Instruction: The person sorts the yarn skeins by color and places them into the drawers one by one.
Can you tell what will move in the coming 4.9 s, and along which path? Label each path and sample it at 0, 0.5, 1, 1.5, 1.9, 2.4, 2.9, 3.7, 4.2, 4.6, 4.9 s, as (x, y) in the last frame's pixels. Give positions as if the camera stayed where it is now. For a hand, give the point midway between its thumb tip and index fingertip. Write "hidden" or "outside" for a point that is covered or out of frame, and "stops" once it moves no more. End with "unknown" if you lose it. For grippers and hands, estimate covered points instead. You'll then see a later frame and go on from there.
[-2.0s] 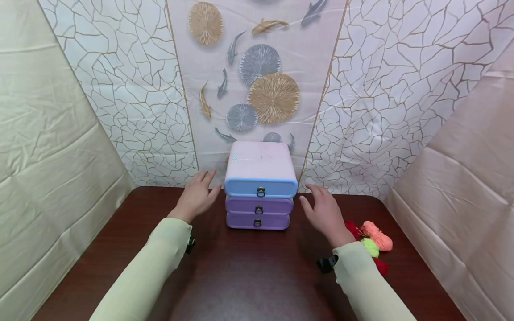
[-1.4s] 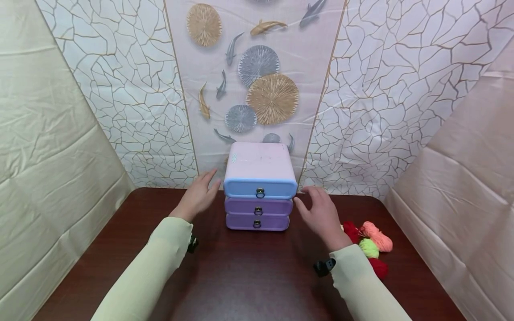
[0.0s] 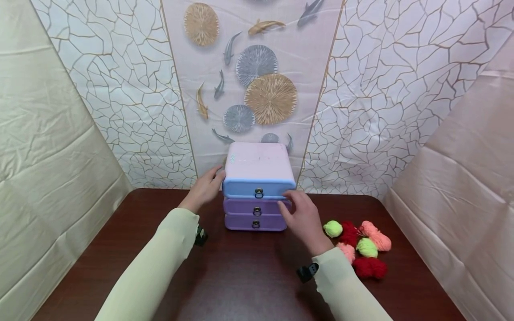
right hand: (285, 199) (277, 200) (269, 200) (264, 199) (260, 197) (259, 198) (261, 196) (260, 201) (260, 204) (260, 208) (259, 209)

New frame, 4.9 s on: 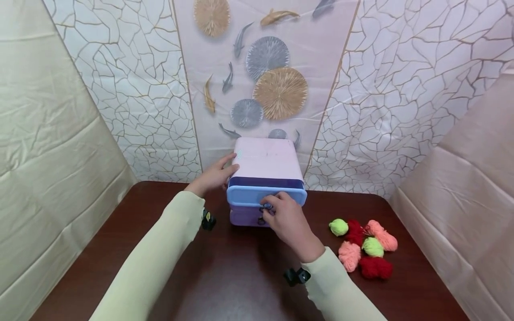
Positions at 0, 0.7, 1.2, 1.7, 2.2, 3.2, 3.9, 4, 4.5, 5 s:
right hand: (267, 207) (267, 215) (270, 220) (269, 223) (268, 223) (287, 233) (304, 238) (306, 238) (318, 237) (328, 240)

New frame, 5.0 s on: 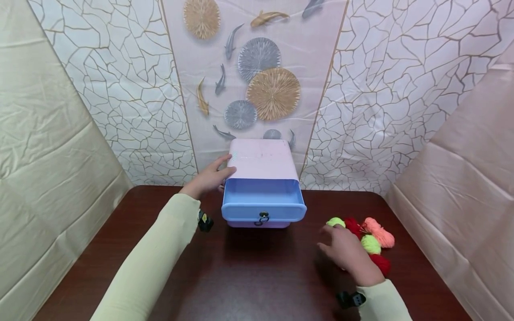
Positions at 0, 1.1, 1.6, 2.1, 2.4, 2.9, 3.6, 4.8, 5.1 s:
coral yarn skein: (348, 254) (348, 254) (343, 252) (342, 251) (341, 249) (338, 238) (335, 223) (329, 205) (326, 201)
right hand: (324, 239) (341, 243) (340, 247) (340, 250) (340, 247) (335, 235) (331, 218) (325, 202) (322, 198)

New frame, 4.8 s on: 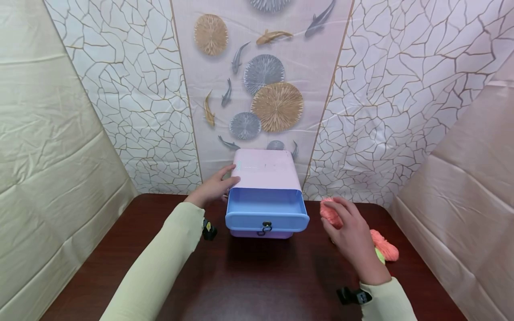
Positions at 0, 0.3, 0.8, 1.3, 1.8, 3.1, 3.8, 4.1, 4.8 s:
coral yarn skein: (331, 213) (329, 209) (323, 205) (317, 202) (310, 201) (280, 208) stops
right hand: (328, 211) (325, 207) (320, 202) (313, 199) (307, 198) (307, 199) (316, 200) (320, 201) (329, 203)

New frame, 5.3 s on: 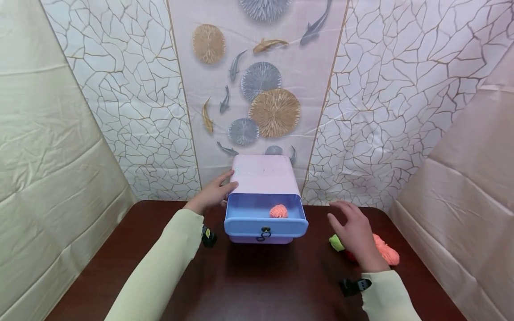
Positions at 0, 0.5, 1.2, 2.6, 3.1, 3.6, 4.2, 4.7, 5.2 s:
coral yarn skein: (386, 251) (386, 251) (386, 251) (386, 251) (386, 251) (375, 243) (377, 243) (378, 242) (375, 234)
right hand: (334, 208) (340, 209) (349, 214) (374, 230) (378, 234) (381, 240) (382, 243) (387, 241) (384, 233)

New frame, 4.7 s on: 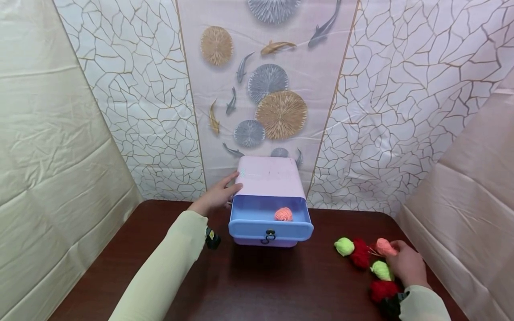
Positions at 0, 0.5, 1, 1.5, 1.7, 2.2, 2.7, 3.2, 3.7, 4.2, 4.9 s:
coral yarn skein: (387, 249) (385, 241) (381, 233) (377, 224) (375, 221) (371, 215) (366, 211) (361, 207) (357, 204) (351, 201) (339, 201)
right hand: (394, 247) (391, 239) (386, 231) (383, 222) (381, 218) (374, 212) (367, 207) (362, 204) (356, 201) (351, 197) (339, 194)

